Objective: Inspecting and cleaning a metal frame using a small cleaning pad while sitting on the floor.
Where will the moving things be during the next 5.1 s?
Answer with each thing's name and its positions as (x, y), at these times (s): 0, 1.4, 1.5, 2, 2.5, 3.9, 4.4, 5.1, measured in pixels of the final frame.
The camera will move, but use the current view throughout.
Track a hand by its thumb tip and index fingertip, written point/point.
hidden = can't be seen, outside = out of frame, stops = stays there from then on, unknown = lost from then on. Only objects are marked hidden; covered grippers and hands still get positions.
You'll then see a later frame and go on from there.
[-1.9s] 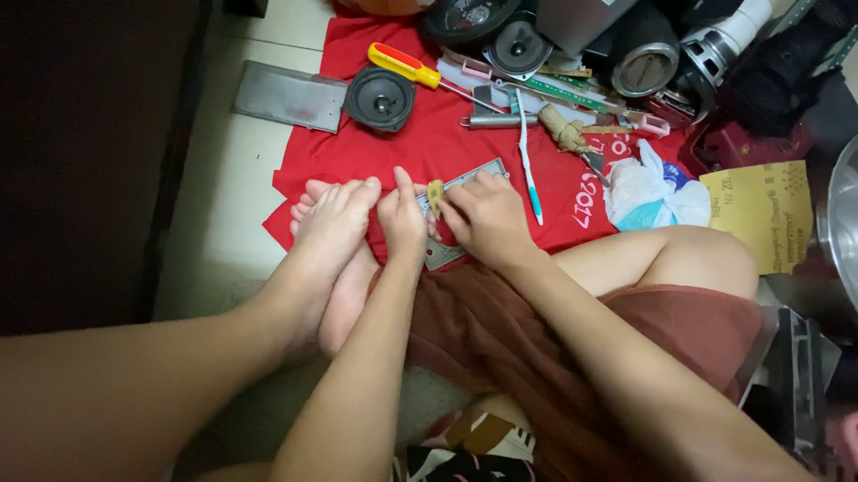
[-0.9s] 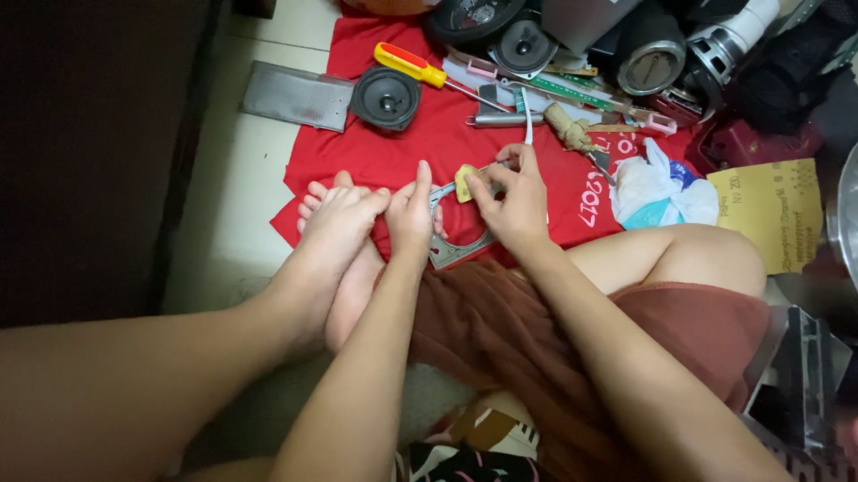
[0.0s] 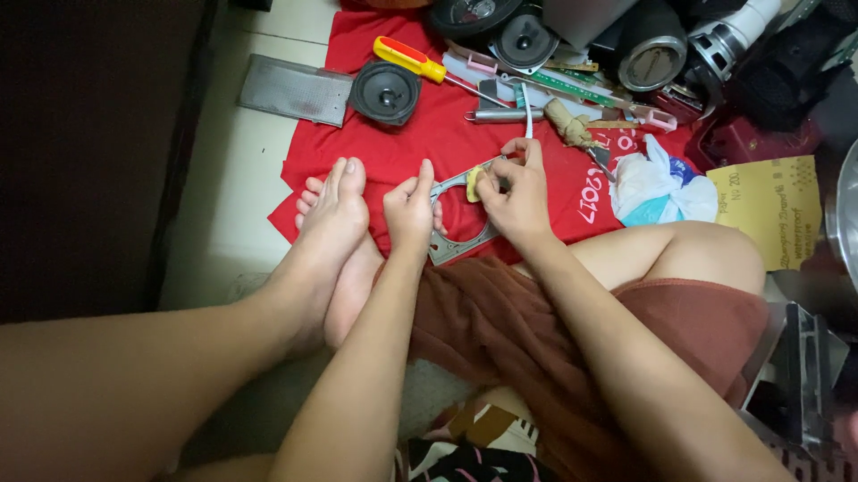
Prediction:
right hand: (479, 174)/(492, 191) (471, 172)/(487, 187) (472, 172)/(487, 186) (479, 170)/(488, 180) (479, 171)/(487, 180) (477, 171)/(486, 180) (477, 171)/(485, 180) (477, 172)/(485, 173)

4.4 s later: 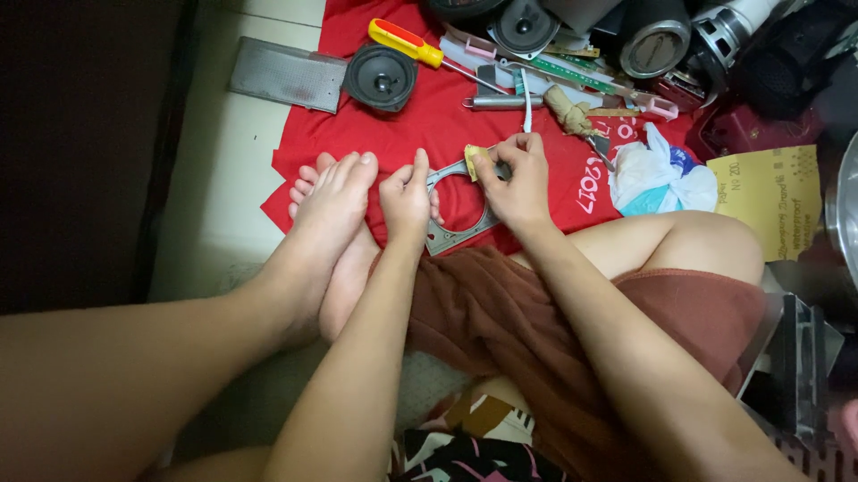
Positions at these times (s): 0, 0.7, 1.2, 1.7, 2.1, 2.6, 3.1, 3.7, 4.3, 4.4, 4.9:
small yellow cleaning pad: (473, 162) (471, 159) (470, 158) (472, 160) (472, 157) (470, 166) (468, 164) (473, 161) (444, 178) (443, 180) (458, 164)
right hand: (477, 158)/(485, 167) (477, 159)/(485, 160) (475, 160)/(485, 161) (477, 158)/(487, 159) (477, 158)/(487, 160) (477, 160)/(483, 162) (477, 162)/(483, 162) (477, 161)/(483, 163) (450, 169)/(462, 168) (449, 175)/(459, 172) (460, 163)/(472, 166)

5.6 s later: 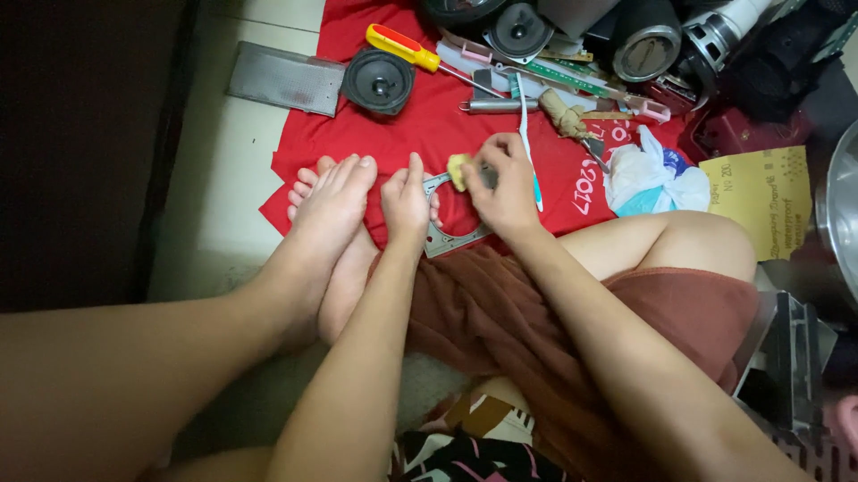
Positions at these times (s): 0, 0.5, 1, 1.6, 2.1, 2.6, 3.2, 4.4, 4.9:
gray metal speaker frame: (463, 204) (464, 207) (469, 210) (456, 205) (442, 204) (437, 202) (448, 201) (448, 198) (452, 195)
left hand: (413, 154)/(430, 180) (420, 146)/(430, 169) (448, 143)/(459, 165) (403, 147)/(423, 174) (389, 152)/(410, 176) (373, 156)/(382, 162) (385, 151)/(403, 162) (389, 145)/(402, 153) (392, 145)/(408, 156)
right hand: (459, 169)/(468, 171) (469, 163)/(477, 168) (474, 154)/(488, 166) (471, 157)/(483, 169) (463, 174)/(475, 185) (455, 168)/(469, 180) (460, 172)/(474, 183) (455, 170)/(465, 180) (451, 171)/(464, 181)

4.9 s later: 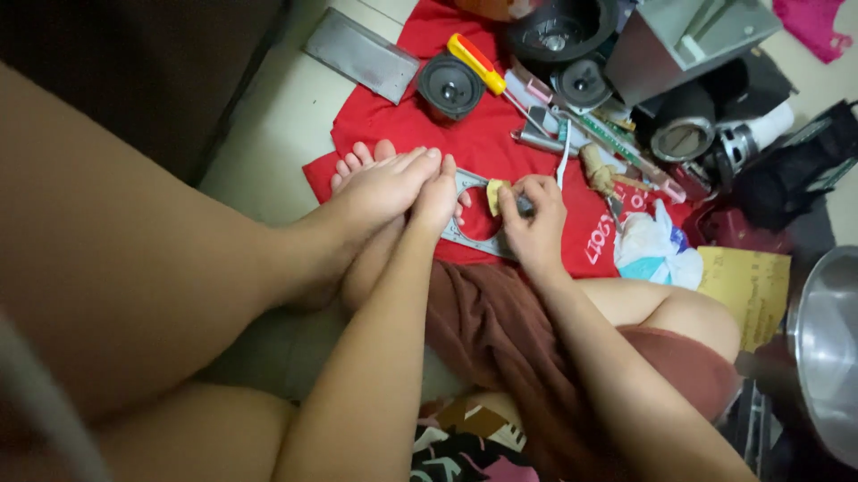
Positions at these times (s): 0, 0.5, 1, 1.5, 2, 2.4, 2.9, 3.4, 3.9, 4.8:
left hand: (443, 153)/(450, 167) (439, 160)/(412, 159) (435, 159)/(434, 173) (432, 166)/(417, 165) (441, 164)/(429, 169) (437, 158)/(436, 174) (442, 156)/(449, 181) (450, 157)/(453, 188) (459, 157)/(460, 188) (444, 154)/(452, 180)

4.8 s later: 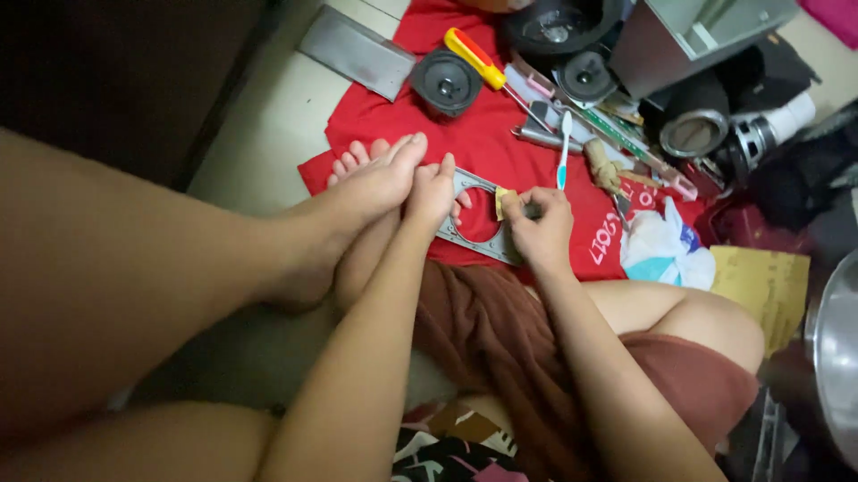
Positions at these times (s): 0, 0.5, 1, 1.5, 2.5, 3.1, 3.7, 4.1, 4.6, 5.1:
small yellow cleaning pad: (504, 202) (501, 202) (497, 202) (500, 201) (497, 199) (491, 201) (488, 200) (482, 199) (480, 199) (484, 193)
right hand: (509, 201)/(517, 213) (505, 198)/(513, 209) (504, 201)/(512, 211) (506, 202)/(512, 212) (499, 204)/(507, 211) (495, 201)/(505, 212) (492, 201)/(503, 210) (486, 205)/(500, 207) (484, 203)/(497, 206) (490, 197)/(501, 202)

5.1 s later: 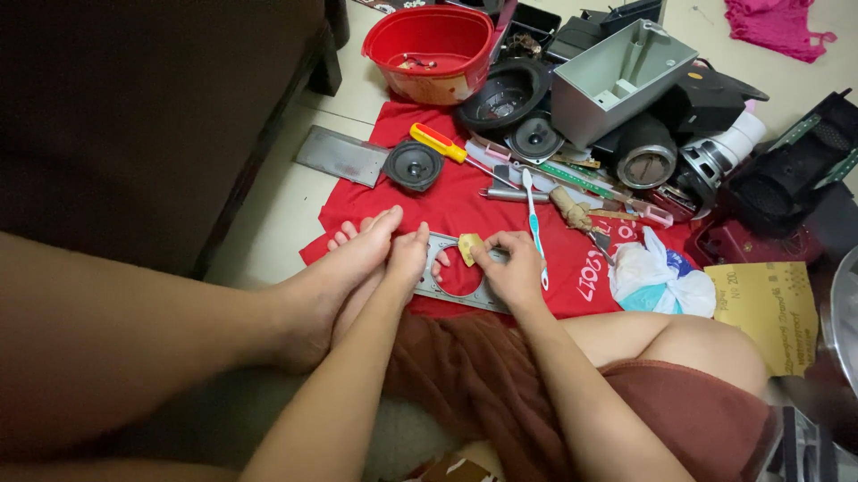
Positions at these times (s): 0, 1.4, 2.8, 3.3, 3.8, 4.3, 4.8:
small yellow cleaning pad: (468, 248) (473, 247) (475, 245) (471, 253) (478, 246) (468, 245) (436, 266)
left hand: (434, 220)/(446, 247) (432, 220)/(443, 245) (430, 220)/(440, 244) (429, 220)/(440, 243) (428, 220)/(440, 244) (431, 220)/(442, 243) (411, 216)/(429, 237)
right hand: (473, 251)/(485, 253) (479, 253)/(489, 254) (483, 252)/(492, 251) (481, 256)/(488, 256) (481, 252)/(490, 254) (481, 248)/(488, 252) (446, 264)/(456, 267)

